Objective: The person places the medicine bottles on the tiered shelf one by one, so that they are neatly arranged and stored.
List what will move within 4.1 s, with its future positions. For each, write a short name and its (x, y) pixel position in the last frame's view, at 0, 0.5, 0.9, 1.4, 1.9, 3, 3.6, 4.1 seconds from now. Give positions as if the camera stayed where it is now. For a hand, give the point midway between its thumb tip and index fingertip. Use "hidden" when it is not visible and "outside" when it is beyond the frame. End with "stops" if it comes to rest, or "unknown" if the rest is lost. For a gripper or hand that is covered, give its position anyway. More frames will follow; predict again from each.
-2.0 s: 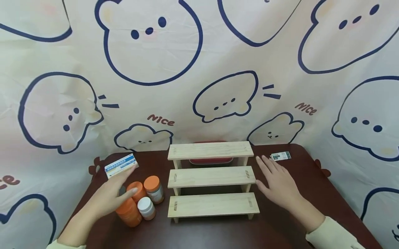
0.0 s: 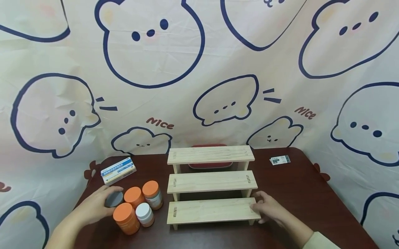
gray-capped bottle with white label: (115, 200) (114, 199) (110, 195) (121, 168) (155, 152) (186, 144) stops
left hand: (118, 201) (117, 199) (110, 186) (120, 160) (154, 144) (186, 134) stops

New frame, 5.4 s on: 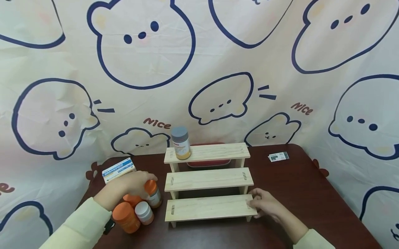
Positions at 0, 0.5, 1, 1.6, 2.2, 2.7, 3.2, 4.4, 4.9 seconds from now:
orange-capped bottle with white label: (153, 194) (153, 191) (154, 188) (154, 177) (157, 172) (188, 165) (208, 147) (211, 142) (210, 141)

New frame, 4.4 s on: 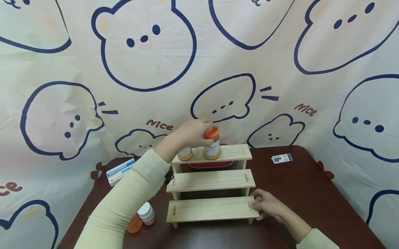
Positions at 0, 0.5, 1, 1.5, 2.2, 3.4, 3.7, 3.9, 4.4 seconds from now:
solid orange bottle: (136, 197) (136, 197) (136, 197) (136, 197) (136, 197) (145, 191) (145, 191) (146, 191) (147, 181)
left hand: (212, 135) (204, 125) (180, 124) (158, 132) (141, 162) (147, 184) (144, 187) (145, 186) (144, 173)

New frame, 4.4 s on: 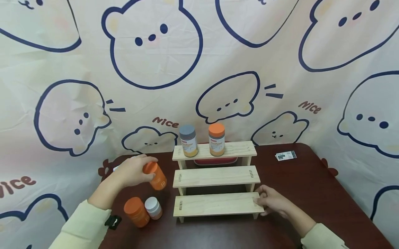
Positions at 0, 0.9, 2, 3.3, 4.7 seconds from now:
solid orange bottle: (155, 176) (227, 165) (242, 140) stops
left hand: (152, 169) (227, 156) (244, 131) (194, 106) (143, 183)

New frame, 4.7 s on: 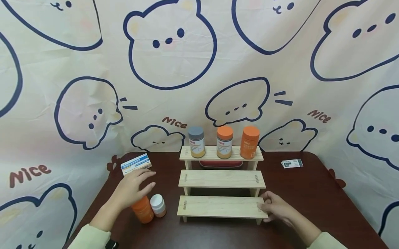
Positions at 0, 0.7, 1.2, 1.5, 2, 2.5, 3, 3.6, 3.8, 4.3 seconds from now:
solid orange bottle: (143, 210) (144, 209) (146, 195) (157, 180) (185, 166) (199, 169) stops
small white bottle: (158, 205) (158, 205) (158, 205) (158, 205) (158, 205) (158, 205) (158, 205) (158, 205) (158, 205) (166, 201)
left hand: (151, 180) (144, 202) (147, 188) (157, 172) (185, 157) (198, 161) (196, 162) (173, 164) (171, 175) (169, 193)

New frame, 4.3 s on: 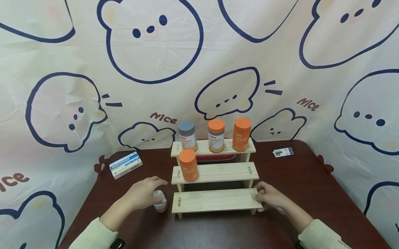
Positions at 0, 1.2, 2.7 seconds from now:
small white bottle: (160, 201) (156, 195) (220, 165)
left hand: (163, 192) (153, 193) (218, 162)

